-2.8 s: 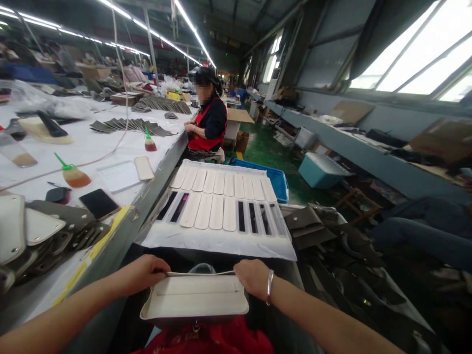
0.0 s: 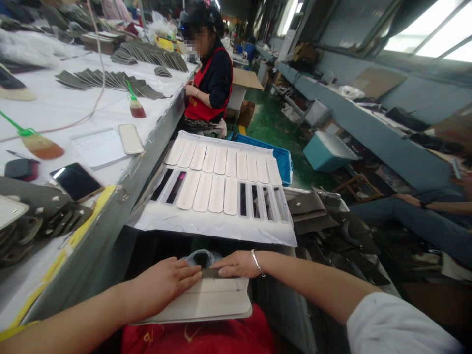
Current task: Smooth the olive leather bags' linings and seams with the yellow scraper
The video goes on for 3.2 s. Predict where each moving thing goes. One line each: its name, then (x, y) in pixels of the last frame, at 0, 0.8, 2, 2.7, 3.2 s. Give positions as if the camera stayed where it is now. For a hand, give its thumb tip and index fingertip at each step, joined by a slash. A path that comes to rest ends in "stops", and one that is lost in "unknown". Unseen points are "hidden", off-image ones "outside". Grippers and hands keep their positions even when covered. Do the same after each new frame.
olive leather bag with white base: (198, 298) (185, 300) (195, 311) (194, 304) (192, 297)
left hand: (186, 288)/(206, 279) (148, 288)/(168, 278) (209, 331)/(211, 332) (212, 315)/(211, 315) (211, 306)/(211, 311)
right hand: (220, 276)/(208, 273) (159, 277)/(155, 277) (246, 328)/(244, 328) (241, 311)/(247, 330) (229, 301)/(221, 321)

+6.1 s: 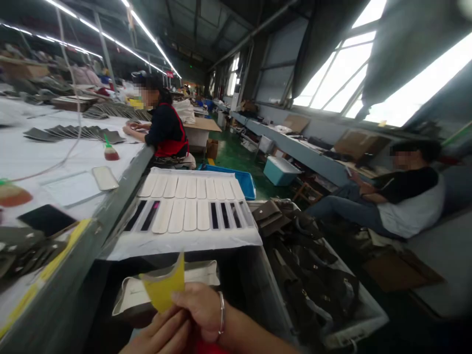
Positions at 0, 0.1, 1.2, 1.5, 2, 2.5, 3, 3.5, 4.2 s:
olive leather bag with white base: hidden (166, 288) (181, 269) (181, 272) (185, 266) (183, 270) (188, 266) (193, 270) (190, 276)
yellow scraper: (167, 289) (210, 278) (218, 254) (219, 255) (221, 261) (223, 263) (225, 259) (230, 270) (232, 271)
right hand: (174, 289)/(164, 304) (211, 276)/(207, 275) (210, 246)/(216, 253) (208, 248)/(215, 254) (207, 251)/(214, 256) (210, 251)/(215, 256) (210, 253)/(215, 256) (217, 256)/(221, 262) (221, 258)/(225, 264)

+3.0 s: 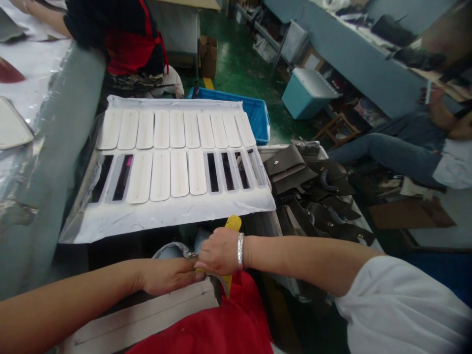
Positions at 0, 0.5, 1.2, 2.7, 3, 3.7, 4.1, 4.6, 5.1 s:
olive leather bag with white base: (147, 315) (155, 328) (150, 338) (124, 338) (126, 329) (129, 312) (122, 328) (118, 337) (120, 338)
yellow scraper: (223, 264) (231, 277) (234, 287) (228, 321) (224, 316) (220, 317) (218, 318) (236, 268) (177, 281)
left hand: (205, 275)/(215, 279) (216, 280)/(226, 280) (212, 279)/(219, 272) (192, 322)/(216, 275) (188, 341)/(211, 272) (194, 326)/(208, 265) (191, 334)/(204, 270) (196, 325)/(201, 284) (197, 330)/(205, 287)
right hand: (196, 267)/(207, 259) (207, 269)/(216, 267) (215, 275)/(223, 271) (220, 325)/(220, 318) (217, 315)/(214, 300) unknown

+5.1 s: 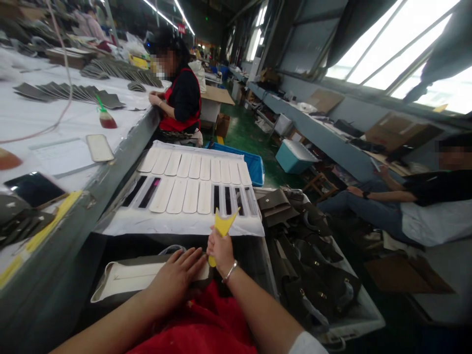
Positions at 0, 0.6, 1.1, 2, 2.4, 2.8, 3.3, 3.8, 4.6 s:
olive leather bag with white base: (149, 277) (157, 272) (147, 264) (156, 264) (162, 261) (153, 267) (147, 281) (147, 283) (154, 270)
yellow scraper: (195, 241) (151, 245) (111, 248) (132, 246) (150, 249) (167, 241) (131, 331) outside (63, 333)
left hand: (196, 290)/(207, 258) (82, 267)/(113, 256) (75, 254)/(110, 248) (116, 249)/(109, 271) (134, 250)/(125, 264) (99, 243)/(129, 250) (97, 269)/(117, 263) (56, 270)/(107, 261) (88, 258)/(118, 255)

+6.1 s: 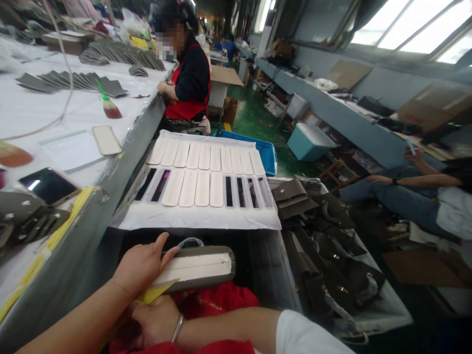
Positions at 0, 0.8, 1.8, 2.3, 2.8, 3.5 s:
olive leather bag with white base: (192, 268) (154, 299) (148, 284) (143, 290) (135, 293) (123, 299)
yellow scraper: (151, 295) (166, 294) (129, 224) (123, 227) (94, 259) outside
left hand: (178, 250)/(169, 235) (114, 284)/(129, 265) (116, 278)/(132, 260) (109, 288)/(125, 263) (109, 285)/(124, 263) unknown
right hand: (124, 303)/(124, 305) (173, 286)/(170, 297) (111, 227)/(112, 230) (101, 233)/(104, 233) (73, 264)/(74, 263) outside

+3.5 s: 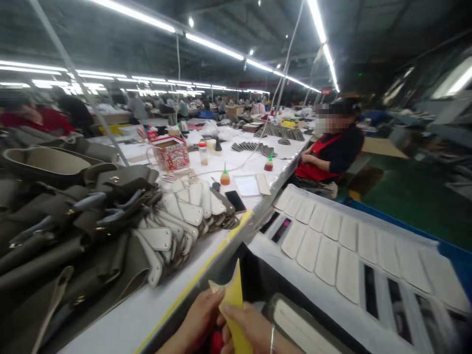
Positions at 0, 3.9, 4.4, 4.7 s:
right hand: (225, 293)/(219, 311) outside outside outside

